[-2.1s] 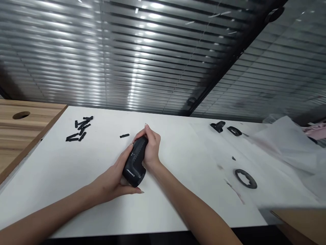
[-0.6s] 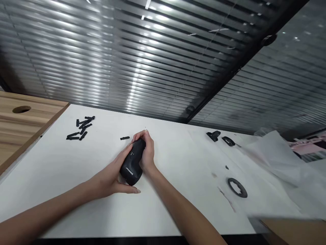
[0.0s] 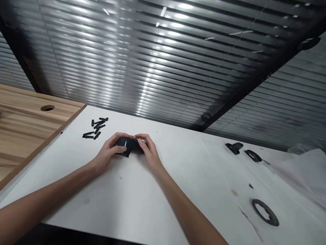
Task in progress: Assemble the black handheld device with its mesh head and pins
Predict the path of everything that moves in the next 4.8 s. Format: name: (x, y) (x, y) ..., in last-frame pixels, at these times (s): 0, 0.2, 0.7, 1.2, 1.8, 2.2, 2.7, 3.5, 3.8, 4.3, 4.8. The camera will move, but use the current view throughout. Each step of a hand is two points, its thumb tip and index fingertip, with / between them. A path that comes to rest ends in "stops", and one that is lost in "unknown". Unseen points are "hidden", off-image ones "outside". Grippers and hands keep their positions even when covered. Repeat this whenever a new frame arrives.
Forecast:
black handheld device body: (129, 146) (127, 149) (128, 150) (131, 152) (128, 149) (125, 144) (128, 143) (125, 145) stops
left hand: (126, 146)/(129, 138) (125, 149)/(130, 139) (133, 149)/(133, 144) (130, 142)/(135, 143) (127, 138)/(130, 139) (121, 136)/(124, 131) (123, 135)/(122, 130) (122, 138)/(121, 130) (120, 136)/(120, 130) stops
right hand: (138, 139)/(135, 139) (135, 142)/(129, 142) (132, 147)/(129, 145) (130, 148)/(131, 146) (134, 145)/(131, 141) (142, 136)/(134, 141) (131, 144)/(134, 146) (128, 148)/(128, 149) (129, 148)/(128, 150) (131, 147)/(131, 153) (131, 147)/(132, 153)

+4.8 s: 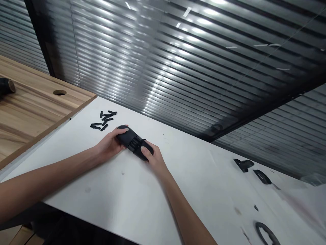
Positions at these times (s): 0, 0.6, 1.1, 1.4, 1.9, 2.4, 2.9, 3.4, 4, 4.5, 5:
left hand: (129, 129)/(129, 127) (131, 131)/(130, 127) (127, 123)/(132, 128) (127, 124)/(133, 129) (129, 124)/(133, 127) (130, 124)/(134, 127) (132, 128)/(133, 123) (140, 147)/(128, 123) (140, 147)/(129, 125) (139, 145)/(130, 126) (139, 142)/(133, 129)
right hand: (140, 144)/(138, 150) (137, 143)/(137, 148) (139, 144)/(140, 149) (139, 145)/(140, 150) (140, 143)/(143, 149) (140, 143)/(143, 150) (147, 137)/(144, 152) (147, 137)/(139, 146) (140, 146)/(140, 130) stops

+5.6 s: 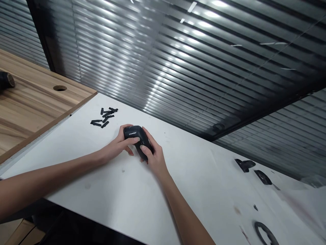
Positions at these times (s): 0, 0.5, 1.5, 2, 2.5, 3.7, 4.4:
left hand: (139, 136)/(134, 127) (138, 139)/(133, 121) (133, 144)/(134, 122) (133, 143)/(135, 123) (134, 139)/(139, 134) (131, 139)/(134, 137) (134, 142)/(136, 135)
right hand: (141, 144)/(141, 128) (139, 145)/(142, 127) (131, 149)/(141, 127) (131, 149)/(142, 127) (131, 147)/(145, 126) (128, 146)/(144, 127) (130, 144)/(144, 127)

